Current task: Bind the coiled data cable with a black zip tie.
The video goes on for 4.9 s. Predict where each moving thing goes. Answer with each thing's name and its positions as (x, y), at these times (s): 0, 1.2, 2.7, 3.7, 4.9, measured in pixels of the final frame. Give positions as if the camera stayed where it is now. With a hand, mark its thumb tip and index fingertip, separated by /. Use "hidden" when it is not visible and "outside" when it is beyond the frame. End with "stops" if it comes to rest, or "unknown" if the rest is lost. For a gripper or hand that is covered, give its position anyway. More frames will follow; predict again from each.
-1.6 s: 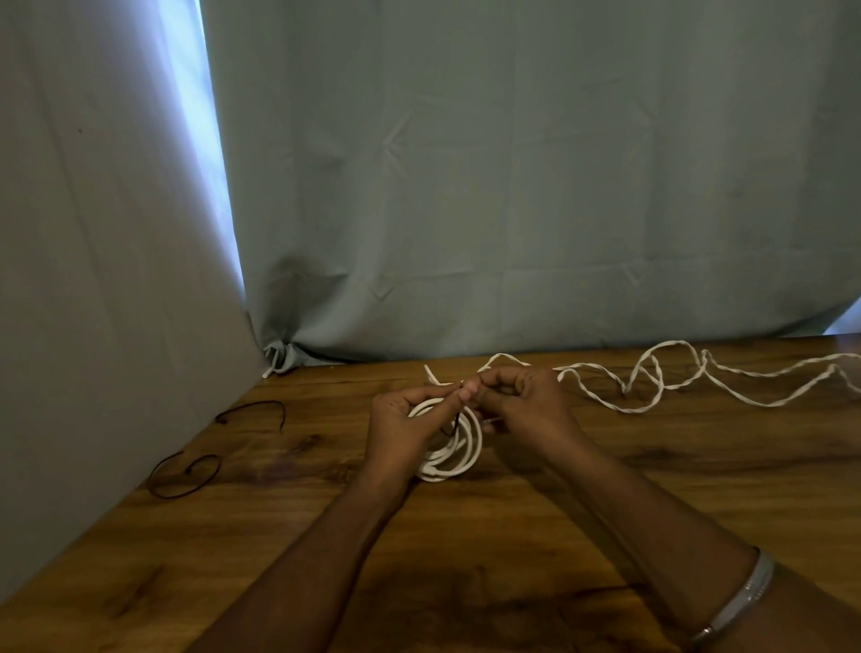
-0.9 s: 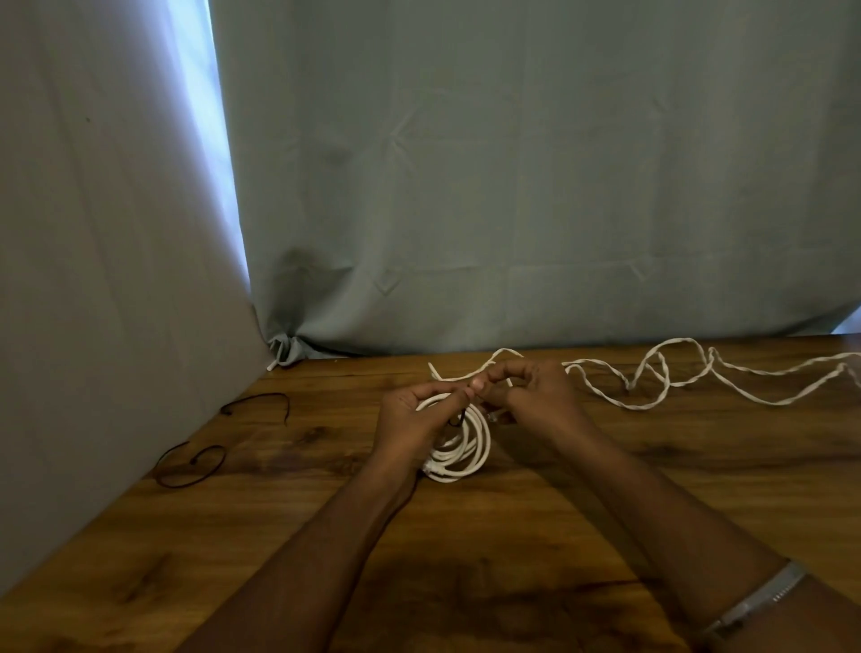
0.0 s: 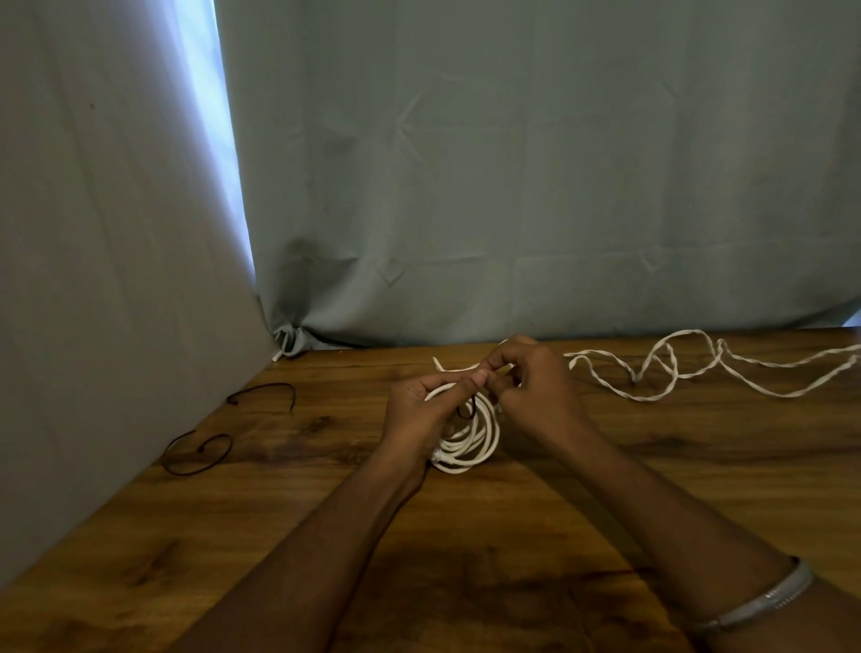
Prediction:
smooth white coiled data cable: (464, 428) (466, 421) (484, 422) (483, 416) (443, 386)
black zip tie: (474, 397) (492, 337) (494, 338) (492, 336) (433, 330)
left hand: (481, 378)/(480, 379) (472, 370)/(478, 377) (492, 385)/(487, 376) (461, 375)/(471, 357) (414, 362)/(431, 351)
right hand: (478, 373)/(477, 374) (478, 353)/(472, 356) (484, 357)/(485, 364) (472, 373)/(475, 379) (468, 392)/(460, 384)

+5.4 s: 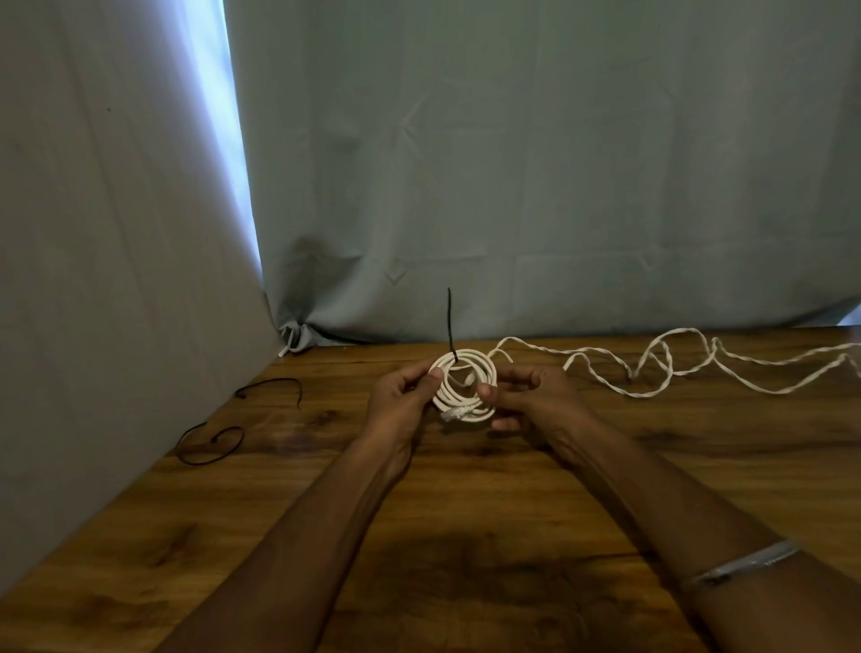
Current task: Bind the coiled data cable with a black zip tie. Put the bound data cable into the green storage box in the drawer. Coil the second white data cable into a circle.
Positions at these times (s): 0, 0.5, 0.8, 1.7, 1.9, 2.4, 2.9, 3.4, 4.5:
smooth white coiled data cable: (464, 385) (481, 383) (519, 406) hidden hidden hidden hidden hidden hidden
black zip tie: (451, 327) (477, 325) (508, 330) hidden hidden outside outside hidden hidden
twisted white data cable: (743, 380) (743, 380) (743, 380) (743, 380) (743, 380) (743, 380) (743, 380) (743, 380) (707, 375)
left hand: (440, 376)/(446, 364) (453, 391)/(454, 362) (488, 416)/(488, 393) unknown
right hand: (479, 392)/(481, 372) (497, 392)/(498, 377) (538, 415)/(535, 401) unknown

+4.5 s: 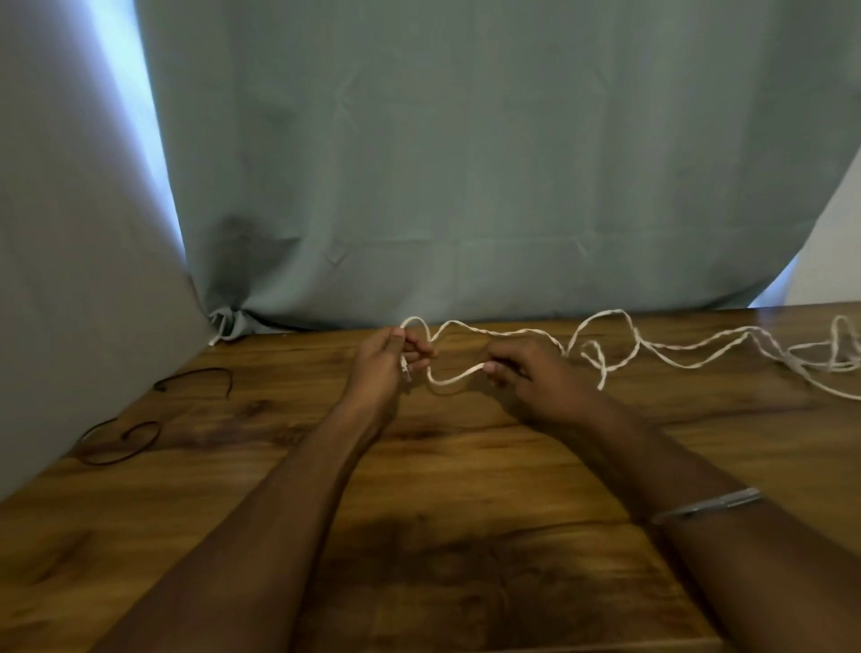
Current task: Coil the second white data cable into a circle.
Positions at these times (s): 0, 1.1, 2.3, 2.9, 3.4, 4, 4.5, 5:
twisted white data cable: (632, 353) (633, 354) (622, 392) (615, 395) (494, 350) (618, 406) (539, 427) (493, 394)
left hand: (407, 339)/(432, 350) (435, 325)/(426, 351) (456, 351)/(476, 368) (452, 329)/(452, 358) (372, 306)/(378, 322) (432, 326)/(453, 346) (452, 339)/(461, 363) (453, 327)/(457, 353)
right hand: (483, 370)/(481, 385) (462, 346)/(464, 343) (443, 358)/(443, 372) (464, 331)/(451, 357) (491, 350)/(488, 348) (438, 368)/(440, 361) (447, 343)/(441, 360) (458, 323)/(460, 336)

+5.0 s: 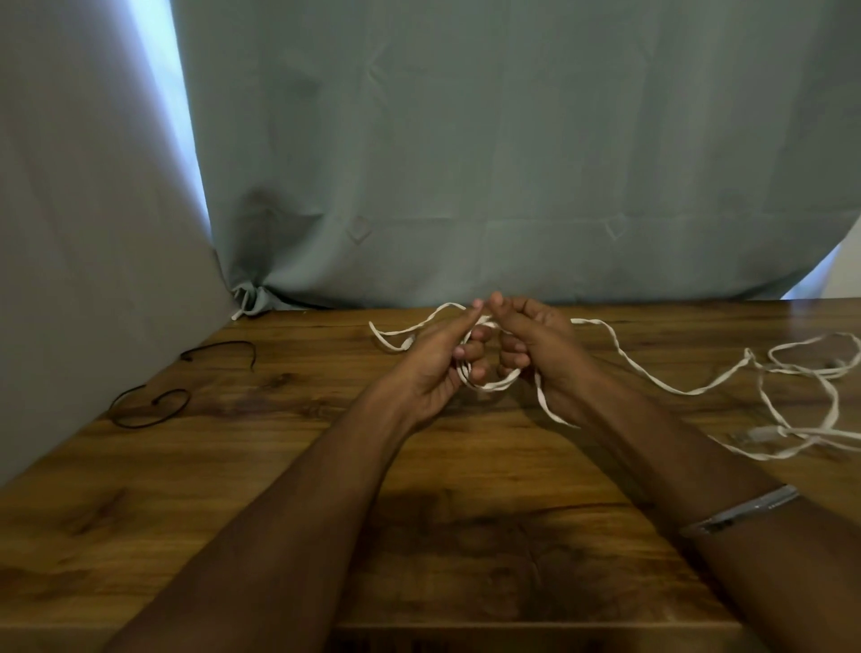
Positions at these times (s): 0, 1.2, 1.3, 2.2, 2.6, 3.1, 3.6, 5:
twisted white data cable: (518, 376) (463, 320) (424, 303) (481, 365) (483, 368) (489, 365) (394, 302) (463, 375)
left hand: (482, 305)/(486, 332) (428, 288)/(434, 303) (386, 279)/(392, 292) (474, 325)/(480, 345) (468, 335)/(486, 357) (483, 321)/(491, 342) (363, 282)/(366, 298) (492, 337)/(468, 369)
right hand: (488, 300)/(489, 314) (491, 323)/(493, 305) (488, 334)/(486, 316) (470, 340)/(483, 307) (476, 332)/(472, 313) (481, 334)/(493, 309) (508, 319)/(502, 311) (468, 367)/(486, 345)

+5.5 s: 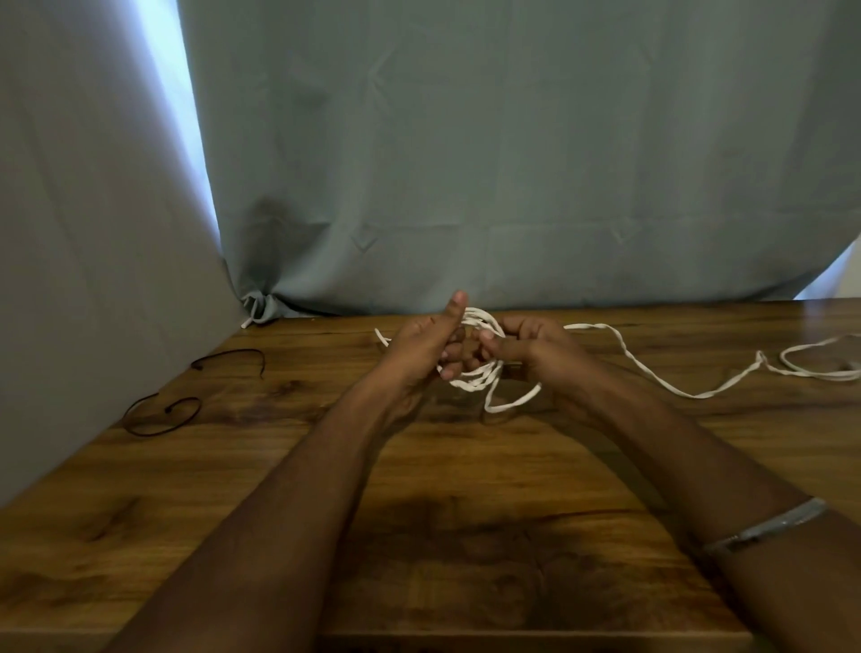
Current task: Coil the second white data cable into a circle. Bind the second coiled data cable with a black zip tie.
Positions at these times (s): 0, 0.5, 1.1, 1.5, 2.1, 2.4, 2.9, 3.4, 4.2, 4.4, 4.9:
twisted white data cable: (474, 350) (493, 363) (483, 323) (407, 323) (505, 357) (504, 361) (476, 360) (487, 363) (357, 332) (178, 317) (219, 337)
black zip tie: (237, 350) (237, 350) (237, 350) (237, 350) (237, 350) (237, 350) (237, 350) (237, 350) (237, 350) (237, 350) (275, 360)
left hand: (468, 294)/(473, 346) (483, 320)/(491, 354) (447, 290)/(459, 312) (388, 293)/(402, 319) (486, 325)/(507, 347) (490, 313)/(504, 342) (462, 325)/(473, 345) (471, 336)/(492, 347) (336, 309)/(351, 324) (145, 314)/(173, 325) (187, 327)/(204, 334)
right hand: (478, 338)/(464, 340) (483, 324)/(482, 357) (501, 305)/(496, 297) (465, 355)/(460, 372) (495, 322)/(517, 321) (499, 309)/(492, 333) (488, 349)/(475, 348) (504, 344)/(498, 338) (455, 361)/(450, 347) (430, 373)/(422, 354) (270, 368)/(256, 362)

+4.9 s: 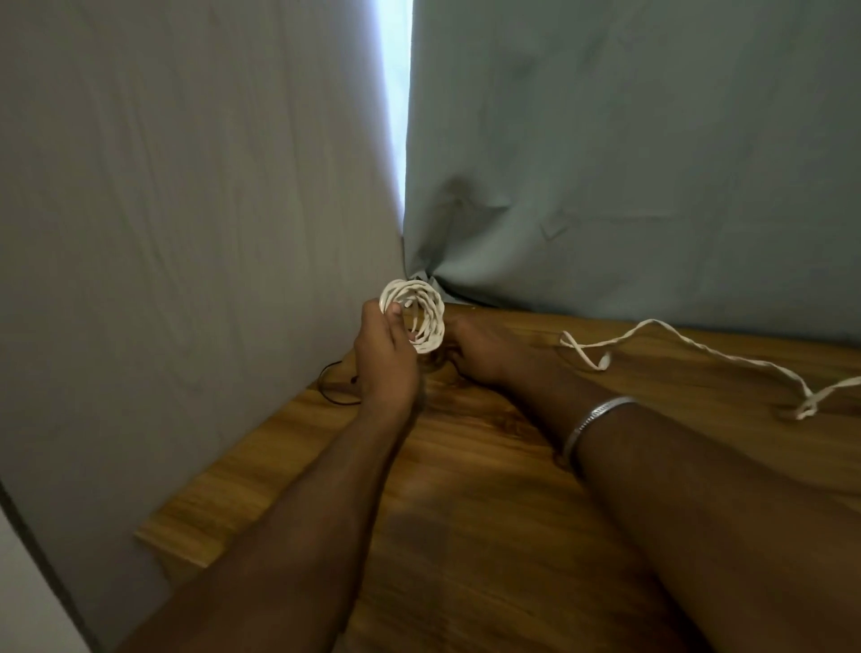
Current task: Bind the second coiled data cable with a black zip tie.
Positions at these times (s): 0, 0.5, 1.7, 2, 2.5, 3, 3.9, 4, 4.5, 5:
twisted white data cable: (412, 315) (409, 312) (616, 314) (674, 321) (708, 346) (715, 347) (648, 359) (645, 362) (664, 382) (681, 397)
black zip tie: (460, 349) (533, 379) (743, 417) (770, 386) (785, 371) (761, 395) (744, 319) (745, 329) (753, 384) (738, 427)
left hand: (387, 301)/(397, 311) (384, 302)/(390, 307) (594, 299)/(594, 305) (651, 314)/(661, 316) (699, 340)/(694, 351) (706, 363)/(698, 300) (636, 318)/(642, 313) (634, 321)/(640, 314) (663, 338)/(664, 342) (691, 352)/(701, 349)
right hand: (447, 355)/(432, 345) (511, 331)/(518, 350) (695, 335)/(692, 346) (686, 354)/(679, 363) (700, 352)/(701, 359) (725, 319)/(732, 366) (752, 334)/(696, 330) (773, 302)/(730, 320) (752, 315)/(738, 320) (745, 318)/(746, 343)

